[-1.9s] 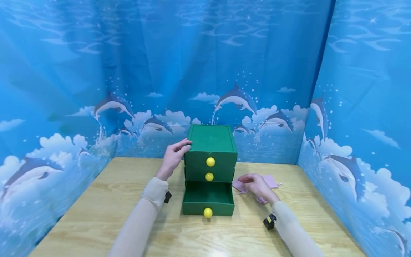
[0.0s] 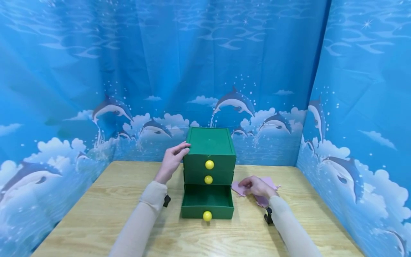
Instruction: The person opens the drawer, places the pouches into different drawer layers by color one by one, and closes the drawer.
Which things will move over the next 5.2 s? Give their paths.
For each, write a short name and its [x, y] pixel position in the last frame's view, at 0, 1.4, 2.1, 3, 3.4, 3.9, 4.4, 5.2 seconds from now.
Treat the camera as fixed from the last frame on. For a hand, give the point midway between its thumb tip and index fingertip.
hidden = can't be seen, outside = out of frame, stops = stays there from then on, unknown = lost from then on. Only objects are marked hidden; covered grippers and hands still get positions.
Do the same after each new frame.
pink drawstring pouch: [240, 188] [243, 187] [237, 189] [219, 192] [212, 194] [202, 199] [196, 201] [194, 202]
right hand: [241, 190] [247, 183] [241, 186] [224, 188] [218, 192] [208, 196] [201, 199] [200, 197]

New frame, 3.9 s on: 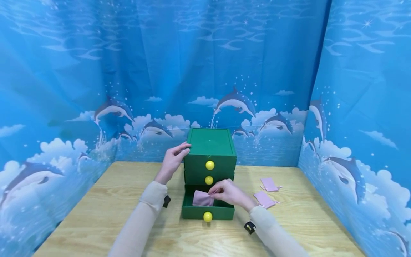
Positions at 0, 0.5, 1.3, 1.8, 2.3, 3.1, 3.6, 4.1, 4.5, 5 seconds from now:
pink drawstring pouch: [203, 199] [197, 201] stops
right hand: [209, 197] [202, 199] [201, 197] [202, 197] [206, 196] [224, 188] [235, 187] [246, 191] [253, 194] [261, 199]

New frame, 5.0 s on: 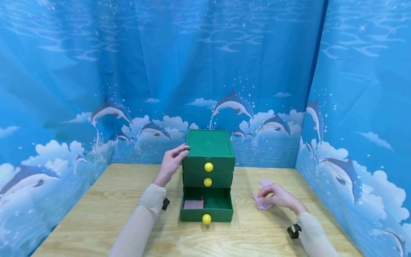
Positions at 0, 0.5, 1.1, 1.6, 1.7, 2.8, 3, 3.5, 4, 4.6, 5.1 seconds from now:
pink drawstring pouch: [263, 202] [263, 202] [263, 201] [262, 201] [262, 201] [262, 201] [261, 201] [255, 194] [249, 191] [245, 192] [242, 192]
right hand: [260, 200] [264, 202] [267, 204] [265, 205] [265, 205] [263, 206] [262, 204] [258, 195] [253, 192] [249, 189] [246, 188]

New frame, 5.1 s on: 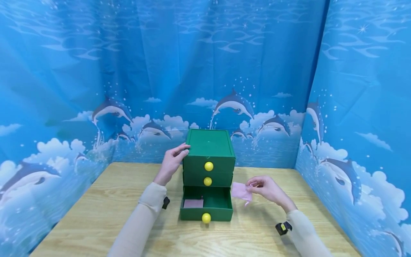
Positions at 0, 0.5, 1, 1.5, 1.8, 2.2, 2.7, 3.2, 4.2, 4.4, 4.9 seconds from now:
pink drawstring pouch: [241, 191] [237, 191] [229, 189] [222, 190] [219, 192] [216, 199] [216, 201] [215, 202] [213, 204] stops
right hand: [246, 188] [242, 186] [235, 185] [228, 186] [225, 188] [221, 195] [220, 197] [220, 196] [229, 188] [232, 187] [239, 187]

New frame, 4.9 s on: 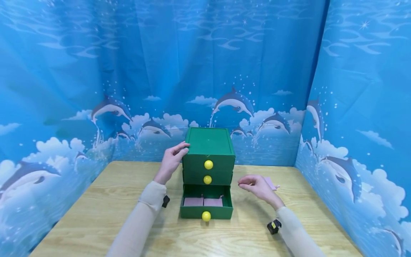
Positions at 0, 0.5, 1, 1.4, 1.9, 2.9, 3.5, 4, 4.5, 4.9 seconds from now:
pink drawstring pouch: [270, 183] [270, 183] [270, 183] [270, 183] [270, 183] [267, 184] [266, 185] [264, 188] [262, 187] [258, 185]
right hand: [239, 185] [245, 188] [257, 185] [265, 183] [272, 184] [269, 186] [269, 189] [267, 192] [264, 191] [260, 188]

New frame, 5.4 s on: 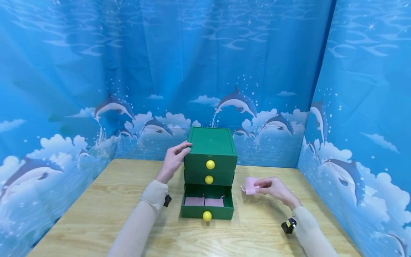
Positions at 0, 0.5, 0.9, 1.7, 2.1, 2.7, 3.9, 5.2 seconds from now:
pink drawstring pouch: [252, 186] [243, 186] [242, 189] [231, 194] [226, 195] [222, 195] [208, 196] [209, 200]
right hand: [255, 188] [248, 190] [247, 192] [235, 196] [229, 197] [223, 198] [210, 199] [212, 198]

